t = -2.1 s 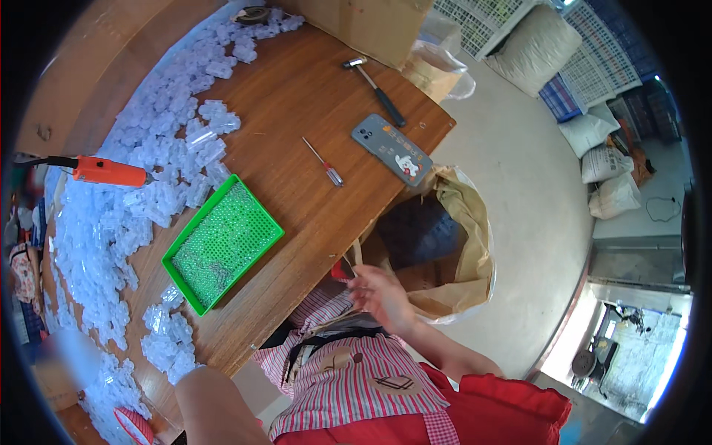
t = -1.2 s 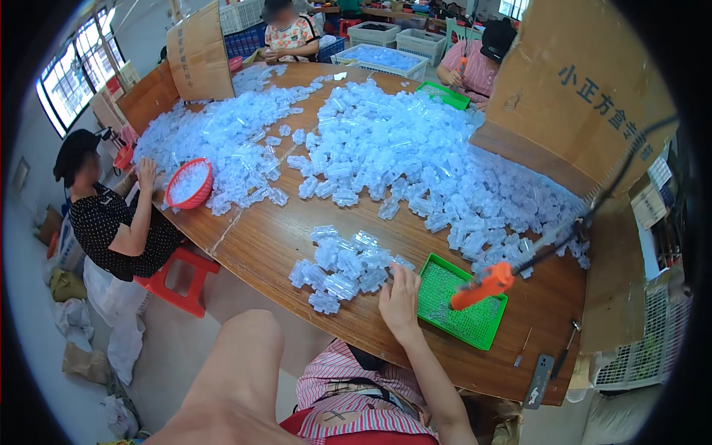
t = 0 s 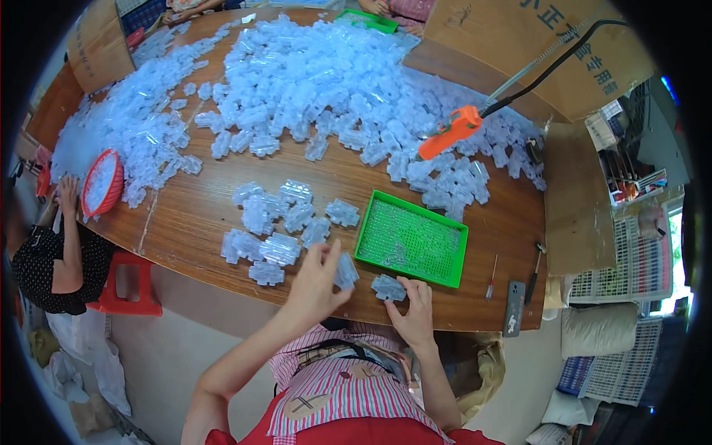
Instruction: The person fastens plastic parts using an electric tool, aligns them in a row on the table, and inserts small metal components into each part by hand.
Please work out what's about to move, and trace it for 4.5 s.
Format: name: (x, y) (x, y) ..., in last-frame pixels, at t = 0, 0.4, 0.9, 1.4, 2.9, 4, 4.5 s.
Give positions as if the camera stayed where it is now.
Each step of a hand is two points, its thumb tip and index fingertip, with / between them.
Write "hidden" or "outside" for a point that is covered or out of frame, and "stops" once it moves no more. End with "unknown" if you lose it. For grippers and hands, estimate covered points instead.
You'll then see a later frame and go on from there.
clear plastic part: (387, 287) (389, 286) (420, 291) stops
clear plastic part: (346, 270) (362, 280) (398, 287) stops
clear plastic part: (343, 212) (343, 212) (339, 212) (394, 267) (444, 299) stops
clear plastic part: (316, 231) (316, 231) (318, 228) (343, 261) (357, 278) stops
clear plastic part: (280, 248) (280, 248) (280, 248) (280, 248) (280, 248) (470, 307) (470, 304)
left hand: (347, 286)/(335, 240) (371, 292)/(343, 257) (326, 246)/(309, 226) (342, 278)/(336, 247) (277, 271)/(272, 240) (305, 273)/(313, 249) (315, 287)/(324, 257)
right hand: (389, 302)/(400, 279) (391, 300)/(404, 276) (350, 228)/(357, 202) (395, 284)/(410, 260) (450, 304)/(470, 296) (475, 307)/(478, 303) (477, 305)/(489, 296)

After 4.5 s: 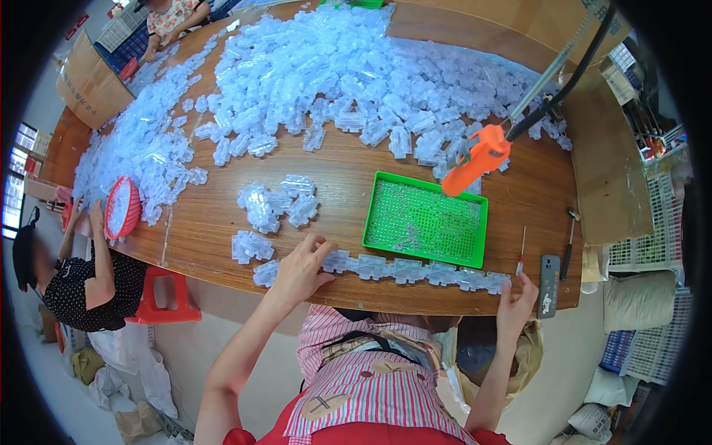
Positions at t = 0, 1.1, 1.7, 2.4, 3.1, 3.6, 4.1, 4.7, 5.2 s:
handful of small metal screws: hidden hidden hidden hidden (399, 237) (430, 259) (435, 288) (466, 312) (472, 303)
left hand: (329, 278)/(334, 247) (392, 234)/(386, 223) (369, 206)/(366, 187) (367, 213)/(368, 203) (393, 201)/(425, 198) (430, 219)/(463, 218) (433, 256)/(450, 264) (473, 291)/(482, 297) (477, 283)/(487, 288)
right hand: (507, 284)/(519, 273) (393, 225)/(388, 221) (377, 216)/(378, 214) (404, 238)/(400, 234) (409, 236)/(406, 228) (452, 269)/(452, 256) (495, 282)/(497, 280) (508, 291)/(511, 287) (507, 291)/(509, 285)

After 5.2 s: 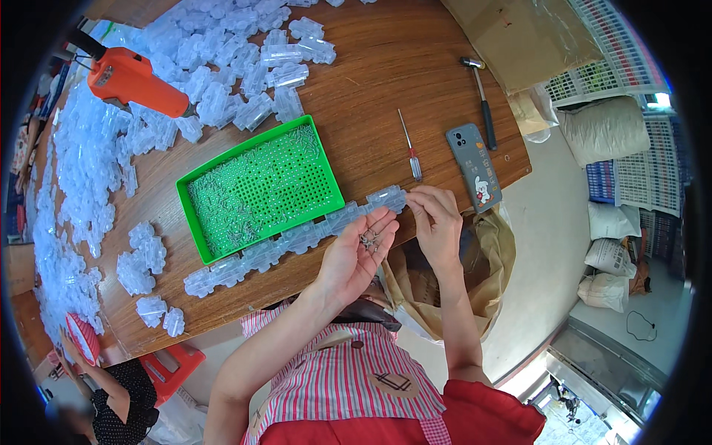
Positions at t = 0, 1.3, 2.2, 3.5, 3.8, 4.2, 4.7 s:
handful of small metal screws: (369, 241) (368, 252) (366, 249) hidden hidden (355, 259) (352, 250)
left hand: (362, 216)/(383, 212) (363, 221)/(389, 222) (361, 220)/(382, 217) (370, 229)/(383, 237) (368, 225)/(386, 233) (351, 229)/(371, 231) (328, 215)/(373, 216)
right hand: (413, 202)/(412, 194) (418, 214)/(419, 211) (398, 215)/(411, 199) (389, 240)/(391, 233) (391, 222)/(394, 214) (385, 212)/(383, 204) (382, 244)/(381, 236)

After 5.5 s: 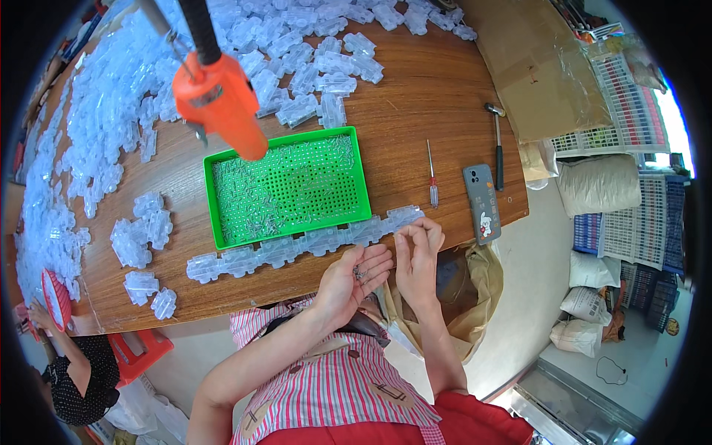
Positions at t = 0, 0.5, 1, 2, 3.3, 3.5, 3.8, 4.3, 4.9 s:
left hand: (358, 243)/(382, 247) (353, 240)/(376, 242) (342, 227)/(386, 234) (345, 250)/(368, 252) (339, 233)/(380, 236) (343, 232)/(381, 234) (360, 246)/(379, 256) (361, 252)/(372, 260) (336, 243)/(359, 258)
right hand: (397, 239)/(401, 233) (388, 231)/(391, 225) (383, 269)/(386, 261) (377, 242)/(381, 237) (366, 274)/(371, 269) (367, 272)/(371, 264) (377, 267)/(382, 260) (375, 264)/(377, 256) (362, 242)/(365, 234)

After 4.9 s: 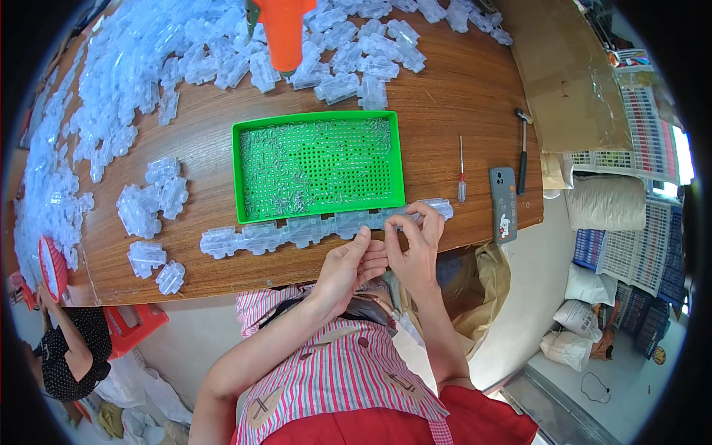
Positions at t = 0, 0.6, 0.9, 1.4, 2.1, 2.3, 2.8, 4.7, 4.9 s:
left hand: (362, 228)/(382, 246) (351, 223)/(379, 244) (337, 216)/(382, 232) (338, 215)/(388, 227) (348, 228)/(371, 242) (345, 227)/(371, 241) (332, 218)/(388, 236) (323, 223)/(378, 239) (322, 225)/(376, 237)
right hand: (388, 229)/(392, 221) (391, 228)/(392, 221) (397, 238)/(400, 230) (374, 264)/(377, 255) (377, 230)/(383, 222) (377, 232)/(381, 222) (373, 265)/(376, 255) (358, 270)/(357, 260) (353, 270)/(351, 263)

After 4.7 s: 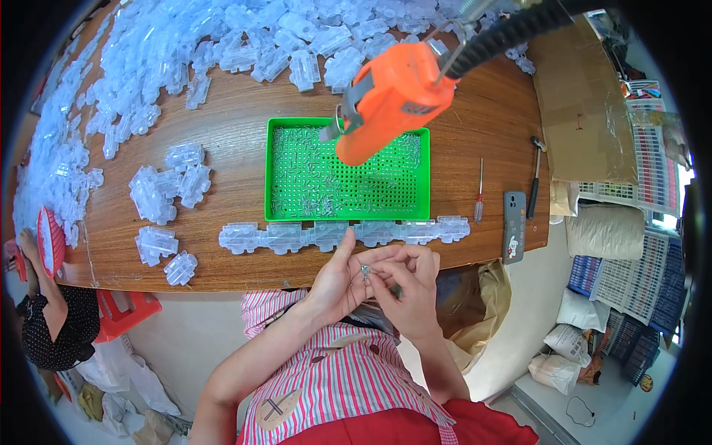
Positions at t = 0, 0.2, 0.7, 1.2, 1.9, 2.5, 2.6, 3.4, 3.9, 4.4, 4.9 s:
handful of small metal screws: (365, 271) (361, 270) hidden hidden hidden hidden hidden (347, 271) hidden hidden hidden
left hand: (348, 230)/(398, 250) (346, 231)/(396, 248) (370, 256)/(381, 260) (369, 253)/(384, 263) (368, 256)/(379, 259) (337, 239)/(369, 259) (334, 238)/(366, 257) (322, 234)/(378, 242) (334, 237)/(367, 244) (366, 257)/(379, 258) (350, 258)/(364, 264)
right hand: (377, 278)/(379, 269) (372, 278)/(372, 271) (385, 266)/(386, 256) (381, 265)/(384, 254) (380, 264)/(382, 258) (373, 237)/(377, 233) (372, 239)/(375, 233) (356, 278)/(360, 268) (364, 270)/(368, 266) (382, 265)/(380, 260) (365, 267)/(369, 262)

